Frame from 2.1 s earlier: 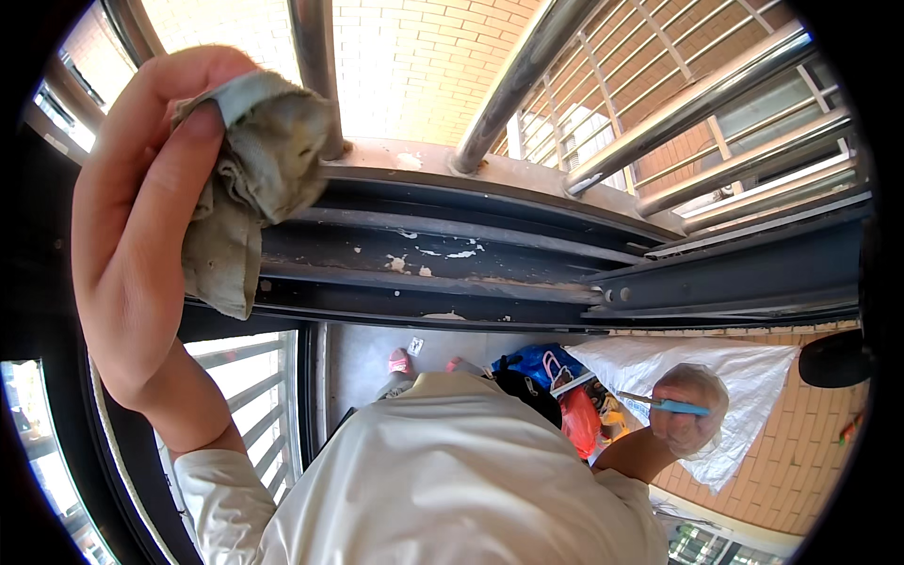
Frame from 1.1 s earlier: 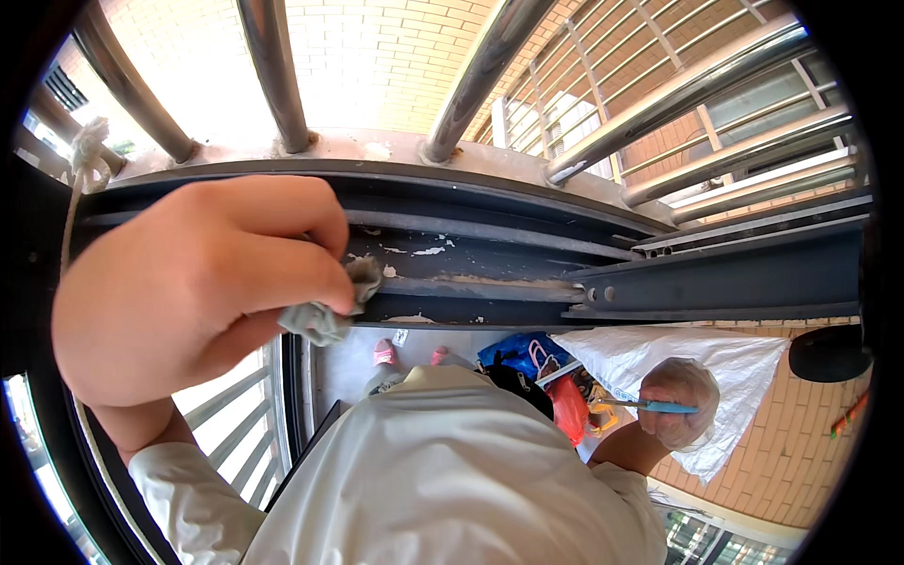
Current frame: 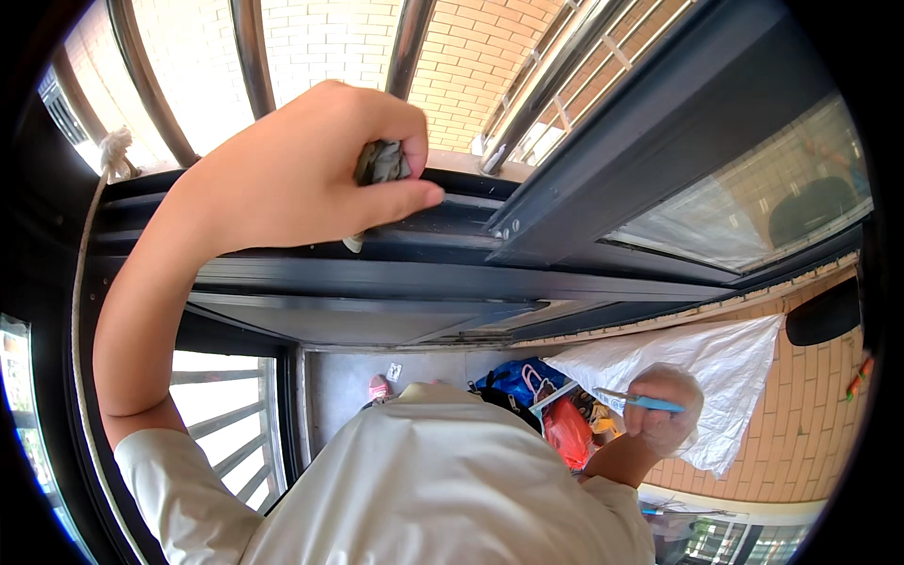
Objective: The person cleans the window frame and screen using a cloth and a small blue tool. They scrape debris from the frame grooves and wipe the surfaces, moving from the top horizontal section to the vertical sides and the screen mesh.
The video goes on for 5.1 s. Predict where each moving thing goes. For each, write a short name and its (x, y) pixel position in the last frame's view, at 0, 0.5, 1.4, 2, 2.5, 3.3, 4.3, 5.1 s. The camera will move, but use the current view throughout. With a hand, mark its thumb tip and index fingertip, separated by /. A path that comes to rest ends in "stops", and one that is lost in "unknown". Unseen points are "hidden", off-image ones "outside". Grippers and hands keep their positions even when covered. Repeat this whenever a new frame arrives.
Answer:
gray-green cleaning cloth: (379, 169) (488, 271) (436, 201) (552, 166) (501, 238) (450, 215) (449, 201) (436, 312)
small blue-handled scraper tool: (644, 401) (631, 408) (627, 413) (620, 413) (614, 424) (660, 397) hidden (704, 255)
dark-framed sliding glass window: (749, 191) (749, 191) (749, 191) (749, 191) (749, 191) (775, 202) (821, 128) (745, 1)
left hand: (411, 191)/(392, 177) (418, 249)/(444, 237) (421, 198)/(435, 177) (536, 169)/(535, 141) (490, 220)/(488, 203) (547, 187)/(494, 140) (503, 183)/(446, 209) (432, 288)/(445, 234)
right hand: (646, 418)/(633, 382) (634, 426)/(621, 391) (633, 425)/(616, 401) (631, 430)/(610, 400) (611, 433)/(598, 414) (664, 402)/(652, 389) (738, 273)/(740, 263) (688, 253)/(707, 236)

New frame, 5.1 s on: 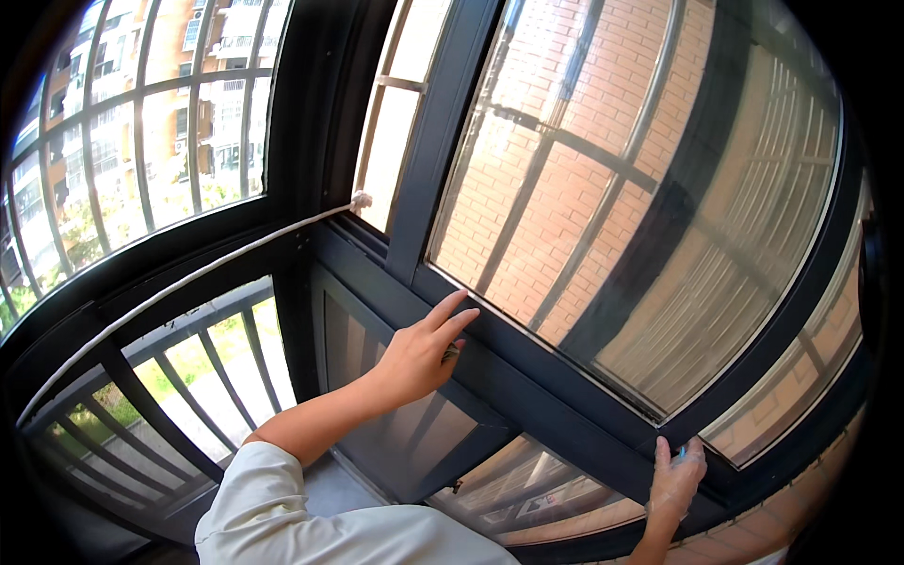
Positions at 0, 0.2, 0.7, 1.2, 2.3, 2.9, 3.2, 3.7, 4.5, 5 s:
gray-green cleaning cloth: (451, 353) (426, 344) (380, 302) hidden (591, 407) (638, 443) (649, 457) (711, 494) (649, 501) (616, 473)
small blue-handled scraper tool: (682, 451) (658, 434) (635, 445) (675, 541) (610, 554) outside outside outside outside outside
dark-framed sliding glass window: (629, 198) (575, 183) (626, 327) stops
left hand: (456, 344)/(474, 312) (426, 341)/(444, 302) (379, 298)/(395, 260) (510, 377)/(561, 375) (594, 410)/(612, 400) (624, 443)/(651, 435) (639, 446)/(661, 443) (711, 488)/(719, 487) (621, 508)/(637, 509) (664, 513)/(680, 514)
right hand: (664, 444)/(691, 437) (638, 427)/(658, 426) (633, 432)/(637, 429) (675, 527)/(677, 523) (604, 543)/(599, 537) outside/(588, 564) outside outside outside outside

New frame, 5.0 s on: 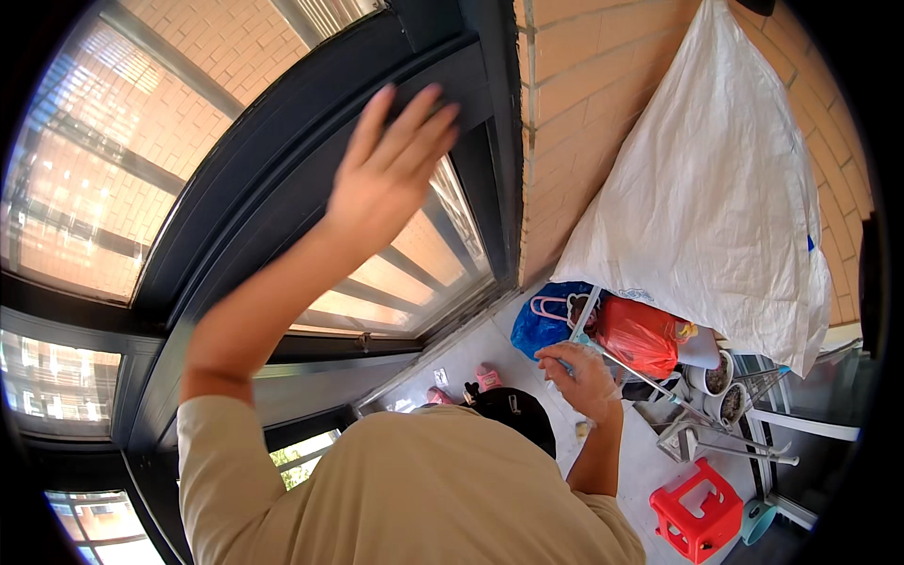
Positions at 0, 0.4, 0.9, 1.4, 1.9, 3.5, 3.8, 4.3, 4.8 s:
gray-green cleaning cloth: (278, 267) (227, 315) (184, 361) (192, 360) (149, 455) (297, 267) (358, 208) (446, 186) (466, 223)
small blue-handled scraper tool: (568, 369) (570, 366) (541, 338) (478, 333) (420, 372) (503, 409) (521, 405) (545, 399) (566, 393)
left hand: (416, 166)/(439, 133) (463, 125)/(480, 97) (189, 365)/(173, 345) (198, 378)/(173, 361) (149, 451)/(151, 454) (298, 302)/(302, 287) (348, 238)/(363, 219) (433, 215)/(451, 207) (459, 222)/(450, 207)
right hand: (549, 361)/(543, 355) (552, 363)/(547, 358) (523, 339)/(515, 336) (462, 343)/(458, 342) (405, 380)/(407, 376) (481, 412)/(478, 405) (523, 396)/(518, 389) (576, 411)/(570, 405) (564, 374)/(555, 363)

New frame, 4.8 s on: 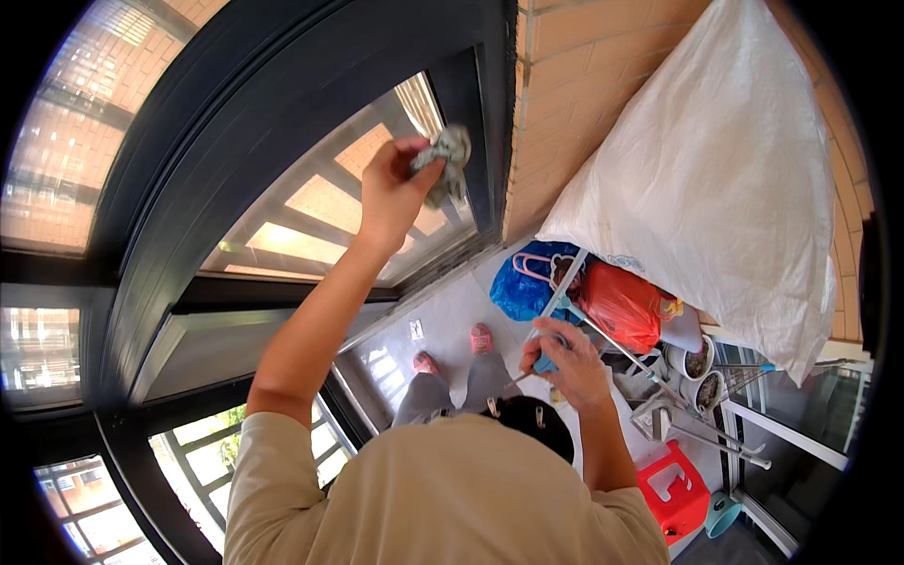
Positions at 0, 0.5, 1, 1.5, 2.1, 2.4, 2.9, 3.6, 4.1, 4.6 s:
gray-green cleaning cloth: (446, 162) (480, 78) (483, 109) (477, 116) (479, 43) (476, 28) (436, 11) (472, 116) (482, 95) (486, 197)
small blue-handled scraper tool: (544, 362) (550, 369) (556, 275) (538, 126) hidden hidden hidden (503, 116) (523, 121) (530, 108)
left hand: (439, 160)/(430, 143) (468, 68)/(450, 61) (481, 114)/(470, 107) (465, 116)/(470, 114) (452, 44)/(473, 32) (458, 37)/(465, 30) (467, 35)/(470, 9) (465, 133)/(480, 114) (483, 122)/(493, 103) (487, 210)/(493, 199)
right hand: (544, 340)/(534, 327) (563, 347)/(556, 345) (564, 268)/(556, 260) (531, 116)/(521, 97) (501, 105)/(491, 93) (498, 102)/(491, 92) (498, 105)/(490, 98) (503, 109)/(497, 99) (517, 113)/(509, 102) (530, 107)/(517, 93)

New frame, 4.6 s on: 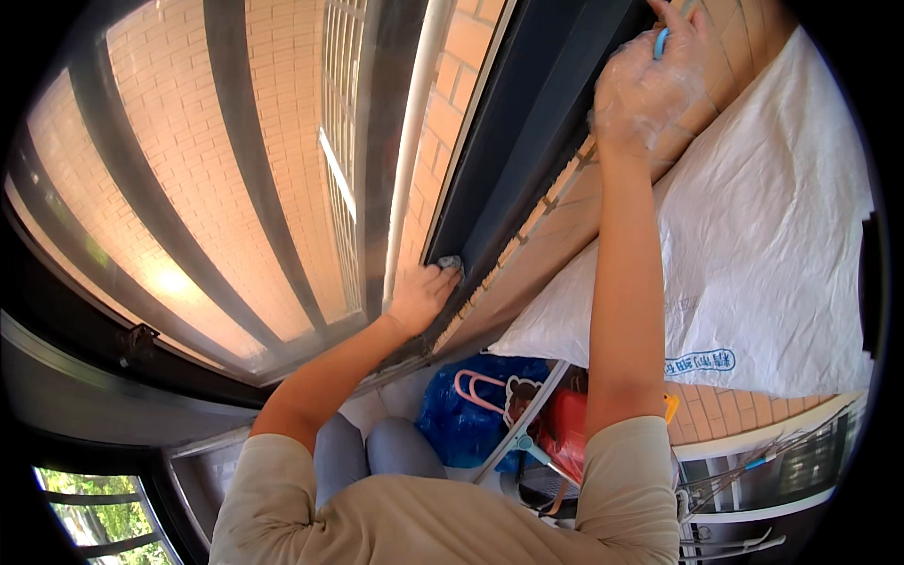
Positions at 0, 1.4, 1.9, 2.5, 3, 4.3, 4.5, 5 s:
gray-green cleaning cloth: (449, 266) hidden (427, 361) hidden outside (438, 326) (450, 304) (455, 314)
small blue-handled scraper tool: (660, 44) (446, 340) (383, 371) (280, 415) hidden (330, 441) (337, 440) (331, 472)
left hand: (445, 289)/(460, 270) (404, 309)/(440, 312) (373, 329)/(408, 337) (257, 380)/(280, 388) (233, 406)/(256, 414) (314, 421)/(336, 433) (320, 422)/(343, 434) (310, 455)/(331, 462)
right hand: (656, 46)/(655, 8) (441, 333)/(438, 300) (421, 373)/(425, 358) unknown

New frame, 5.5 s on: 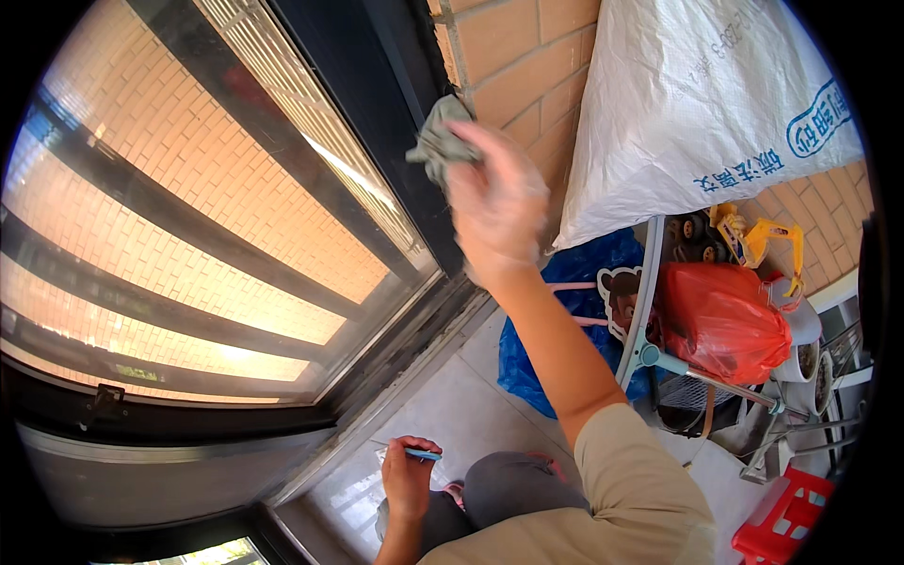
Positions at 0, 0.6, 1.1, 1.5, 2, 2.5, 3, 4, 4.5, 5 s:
gray-green cleaning cloth: (444, 140) (431, 352) (422, 359) (429, 394) (479, 275) (462, 141) (473, 201) (492, 284) (473, 255) (462, 274)
small blue-handled scraper tool: (418, 453) (415, 399) (386, 417) (390, 414) (405, 453) (414, 438) (422, 442) (407, 452) stops
left hand: (390, 441)/(416, 443) (446, 393)/(427, 376) (394, 387)/(397, 382) (398, 396)/(401, 389) (418, 448)/(423, 444) (427, 436)/(429, 432) (432, 436)/(436, 431) (414, 439)/(418, 435) stops
right hand: (455, 168)/(457, 129) (434, 339)/(424, 315) (448, 337)/(444, 318) (435, 381)/(425, 365) (480, 260)/(481, 267) (446, 152)/(454, 159) (460, 211)/(472, 215) (467, 268)/(471, 264) (465, 270)/(472, 253) (460, 272)/(470, 267)

